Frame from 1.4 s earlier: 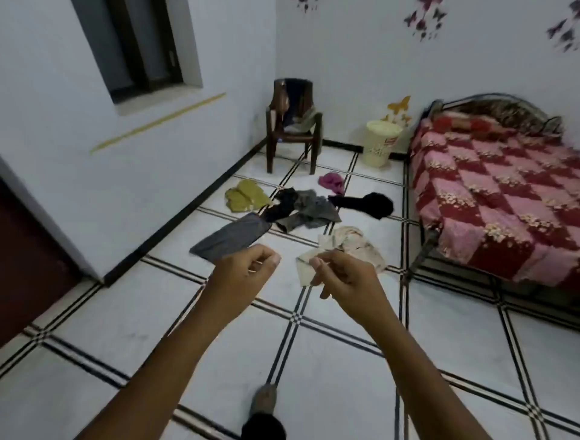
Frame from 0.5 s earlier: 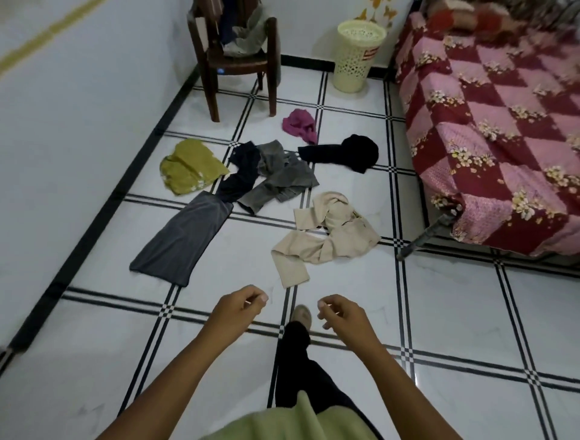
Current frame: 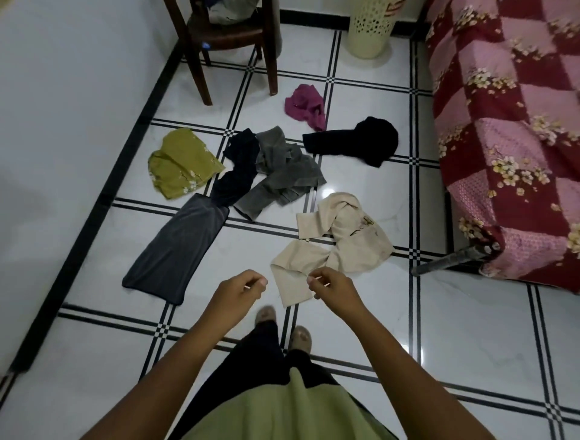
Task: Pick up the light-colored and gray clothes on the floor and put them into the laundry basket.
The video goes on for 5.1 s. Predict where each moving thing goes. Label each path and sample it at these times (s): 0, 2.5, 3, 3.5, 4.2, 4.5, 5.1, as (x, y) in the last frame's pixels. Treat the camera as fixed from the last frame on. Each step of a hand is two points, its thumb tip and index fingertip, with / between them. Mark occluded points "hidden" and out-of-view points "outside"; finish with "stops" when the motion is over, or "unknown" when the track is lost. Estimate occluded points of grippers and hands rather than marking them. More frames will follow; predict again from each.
beige trousers: (341, 243) hidden (229, 146) (252, 152) (244, 182) (245, 189) (241, 110)
gray jeans: (283, 174) (283, 174) (283, 174) (283, 174) (283, 174) (286, 167) (276, 112)

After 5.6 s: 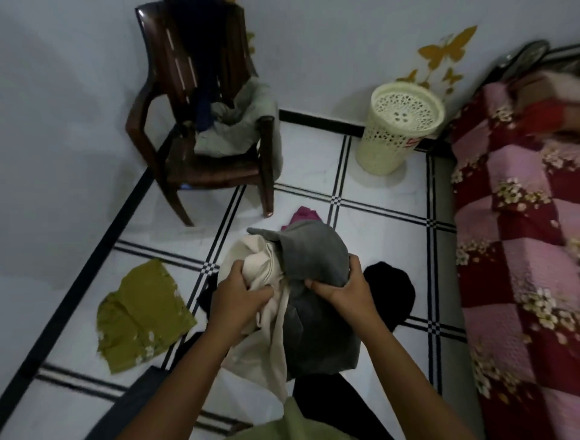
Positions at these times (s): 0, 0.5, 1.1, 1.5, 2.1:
beige trousers: (259, 304) (391, 174) (457, 78) (463, 50) (431, 84)
gray jeans: (314, 295) (408, 210) (462, 104) (485, 78) (450, 109)
left hand: (271, 284)/(256, 266) (404, 159)/(390, 144) (482, 48)/(481, 57) (462, 13)/(463, 21) (384, 99)/(371, 105)
right hand: (305, 279)/(339, 249) (428, 160)/(450, 151) (463, 67)/(474, 76) (479, 38)/(500, 42) (440, 77)/(455, 84)

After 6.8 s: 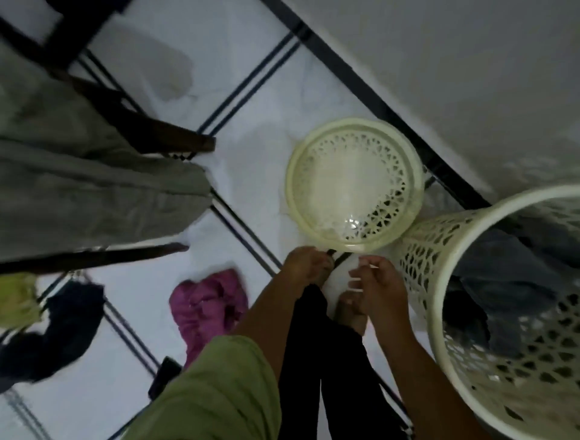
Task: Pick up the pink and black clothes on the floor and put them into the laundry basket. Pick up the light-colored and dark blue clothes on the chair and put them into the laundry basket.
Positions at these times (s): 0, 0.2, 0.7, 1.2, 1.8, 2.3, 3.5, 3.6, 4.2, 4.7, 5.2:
pink garment: (208, 308) (208, 308) (208, 308) (209, 310) outside outside outside outside (511, 293) (517, 389) (517, 389)
black trousers: (165, 378) (165, 378) (165, 378) (165, 378) (165, 378) outside outside outside outside (578, 291) (578, 291)
left hand: (325, 251)/(329, 248) (261, 321)/(270, 313) outside (220, 434)/(225, 430) outside outside outside outside (551, 365)/(533, 343) outside unknown
right hand: (359, 260)/(357, 261) (292, 279)/(285, 284) (158, 439)/(170, 426) (213, 347)/(195, 319) outside outside/(228, 437) outside unknown

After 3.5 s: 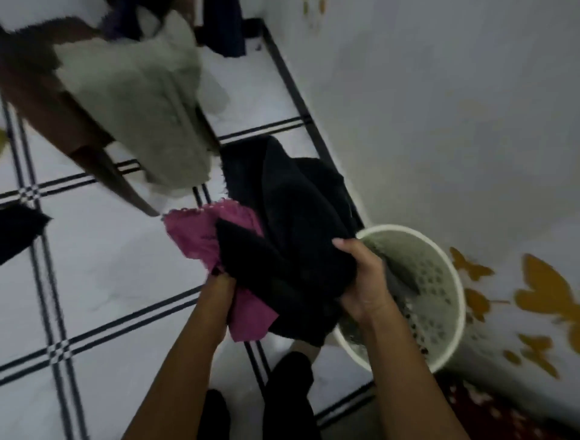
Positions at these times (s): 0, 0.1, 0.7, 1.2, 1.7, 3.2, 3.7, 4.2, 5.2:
pink garment: (217, 254) (297, 251) (377, 279) (358, 279) stops
black trousers: (290, 236) (371, 251) (408, 302) (402, 287) stops
light gray-green garment: (145, 100) (145, 100) (145, 100) (145, 100) (145, 100) (95, 16) outside outside outside
dark blue garment: (220, 27) (220, 27) (220, 27) (220, 27) (220, 27) (220, 27) (220, 27) (220, 27) outside
left hand: (247, 250)/(254, 256) (324, 253)/(327, 263) (384, 311)/(380, 306) (367, 248)/(371, 254) outside outside unknown
right hand: (329, 245)/(313, 231) (416, 263)/(396, 247) (406, 325)/(403, 318) (414, 256)/(405, 263) (44, 78)/(51, 90) outside outside outside outside

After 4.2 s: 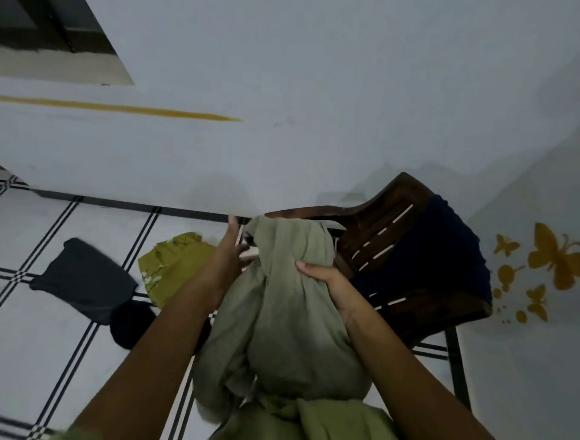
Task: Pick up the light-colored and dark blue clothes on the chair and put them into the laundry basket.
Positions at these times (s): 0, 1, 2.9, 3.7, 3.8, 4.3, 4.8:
light gray-green garment: (285, 318) (332, 293) (345, 326) outside outside outside outside
dark blue garment: (435, 254) (423, 246) (333, 432) outside outside outside outside
left hand: (236, 216)/(262, 244) (358, 259)/(331, 251) (333, 271)/(350, 277) unknown
right hand: (292, 269)/(281, 270) (483, 249)/(481, 247) outside/(372, 413) unknown

